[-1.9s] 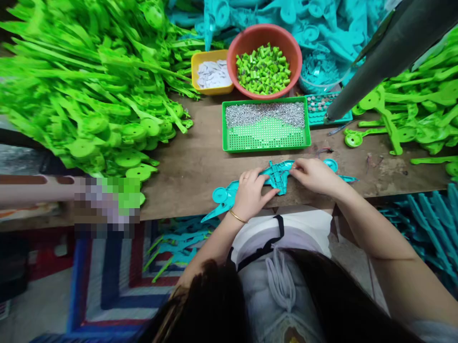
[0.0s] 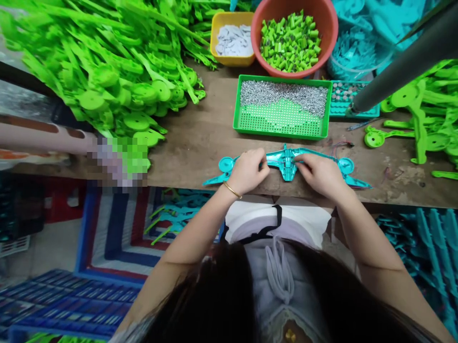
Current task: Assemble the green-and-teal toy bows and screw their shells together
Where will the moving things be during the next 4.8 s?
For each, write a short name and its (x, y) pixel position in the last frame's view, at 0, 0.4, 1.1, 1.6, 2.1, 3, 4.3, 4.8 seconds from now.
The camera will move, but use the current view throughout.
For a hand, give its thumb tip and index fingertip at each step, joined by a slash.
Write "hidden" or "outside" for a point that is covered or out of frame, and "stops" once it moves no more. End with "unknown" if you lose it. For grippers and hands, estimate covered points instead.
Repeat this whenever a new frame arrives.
teal bow body shell: (286, 160) (285, 159) (287, 158) (289, 151) (289, 154) (294, 170) stops
thin red and black wire: hidden hidden (265, 152) (267, 152) (257, 156) (244, 161) (212, 161) (272, 147)
left hand: (264, 163)/(266, 165) (263, 159)/(272, 159) (257, 156)/(265, 156) (260, 159)/(269, 160) unknown
right hand: (298, 164)/(294, 160) (300, 173)/(294, 167) (337, 141)/(340, 118) (337, 175)/(345, 158) (346, 185)/(342, 172) (394, 122)/(400, 133) (236, 177)/(214, 156) (274, 148)/(276, 148)

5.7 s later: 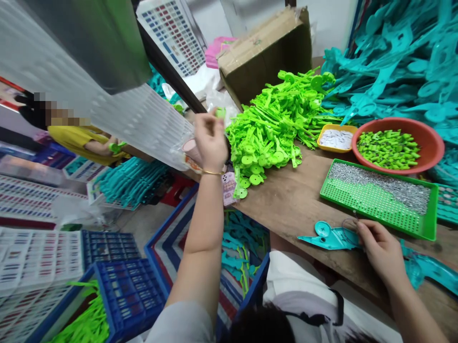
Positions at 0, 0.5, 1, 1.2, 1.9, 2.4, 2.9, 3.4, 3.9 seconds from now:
green bow limb half, grooved: hidden (320, 208) (325, 216) (320, 222) (316, 219) (315, 220) (315, 219) (316, 219) (319, 222)
thin red and black wire: (353, 220) (372, 227) (377, 226) (379, 226) (320, 222) (313, 218) (314, 218) (316, 219) (320, 223)
left hand: (228, 119)/(225, 122) (348, 248)/(348, 231) (351, 251)/(361, 236) (351, 250)/(351, 232) (312, 223)/(314, 219) (303, 209)/(305, 210) (306, 208)/(307, 210) (307, 214)/(310, 211) (314, 221)/(322, 218)
right hand: (356, 225)/(354, 225) (376, 230)/(373, 231) (381, 229)/(378, 230) (382, 229)/(379, 229) (326, 229)/(323, 228) (324, 231)/(324, 235) (323, 231)/(320, 232) (324, 234)/(318, 233) (324, 228)/(320, 231)

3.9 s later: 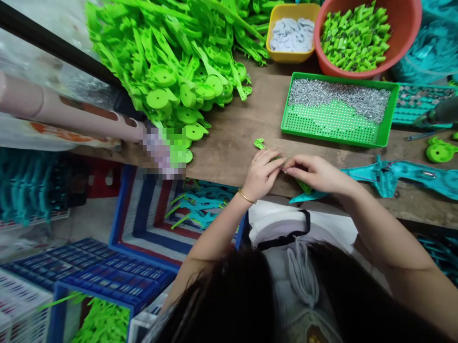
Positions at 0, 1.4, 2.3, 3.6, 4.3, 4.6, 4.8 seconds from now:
thin red and black wire: (283, 167) (284, 171) (283, 172) (288, 175) (304, 178) (306, 179) (309, 179)
left hand: (277, 167)/(285, 161) (271, 163)/(278, 158) (279, 167)/(277, 163) (278, 171)/(279, 165) (291, 192)/(295, 183) (291, 190)/(295, 182) (289, 187)/(295, 180)
right hand: (288, 172)/(284, 175) (293, 174)/(292, 177) (294, 176)/(293, 179) (294, 188)/(295, 190) (316, 179)/(318, 182) (325, 179)/(327, 181) (328, 181)/(328, 183)

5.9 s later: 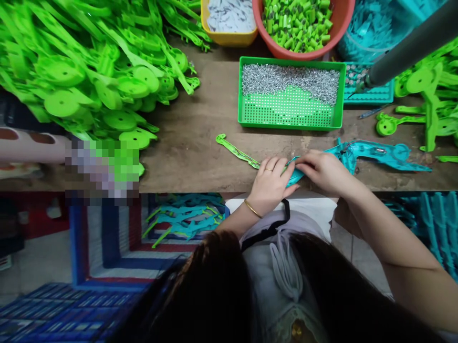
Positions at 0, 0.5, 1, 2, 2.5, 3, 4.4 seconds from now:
thin red and black wire: (293, 160) (295, 161) (304, 160) (272, 167) (272, 167) (272, 167) hidden
left hand: (297, 185)/(293, 164) (297, 185)/(294, 166) (297, 185)/(294, 166) (243, 166)/(242, 152) (233, 167)/(234, 162) (215, 146)/(217, 136) (206, 134)/(203, 128)
right hand: (297, 165)/(294, 165) (302, 160)/(305, 160) (320, 155)/(322, 157) outside unknown

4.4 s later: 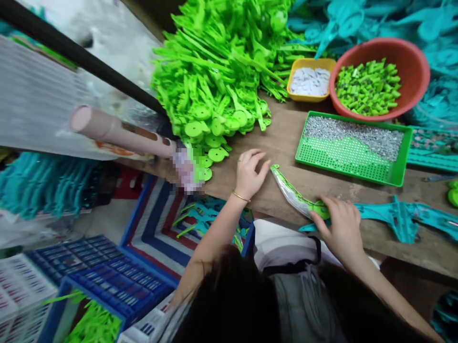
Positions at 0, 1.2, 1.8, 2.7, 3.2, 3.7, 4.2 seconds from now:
green bow limb cover half: hidden hidden hidden hidden hidden outside (299, 184)
left hand: (268, 161)/(266, 155) (223, 158)/(208, 153) (220, 126)/(213, 118) (172, 84)/(180, 83) (201, 60)/(208, 65) (159, 4)/outside (291, 167)/(284, 168)
right hand: (312, 212)/(319, 197) (322, 222)/(318, 214) (316, 209)/(310, 196) unknown

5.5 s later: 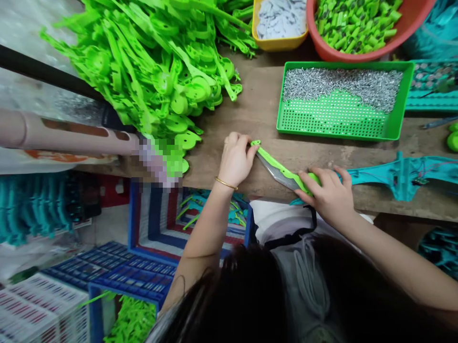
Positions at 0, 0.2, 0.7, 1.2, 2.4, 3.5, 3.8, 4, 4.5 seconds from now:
teal bow body shell: (404, 173) (404, 173) (402, 174) (404, 170) (436, 164) (428, 174) (420, 173) (420, 171) (428, 172)
green bow limb half, grooved: hidden hidden (275, 174) (269, 174) (267, 191) (267, 186) (267, 191) stops
clear plastic blade insert: (278, 174) (278, 174) (268, 173) (265, 176) hidden hidden hidden hidden hidden
green bow limb cover half: (285, 171) (284, 173) (277, 168) (272, 169) (271, 184) (270, 182) (270, 187) stops
left hand: (256, 146)/(252, 145) (253, 147)/(250, 146) (292, 174)/(273, 165) (289, 177)/(272, 167) (287, 193)/(282, 179) (291, 196)/(283, 180) (293, 194)/(287, 186) stops
right hand: (299, 190)/(300, 175) (299, 192)/(300, 176) (290, 190)/(300, 175) (286, 190)/(297, 177) (296, 191)/(297, 187) (292, 190)/(291, 187) (294, 189)/(293, 191) (294, 189)/(293, 190) (298, 193)/(296, 188)

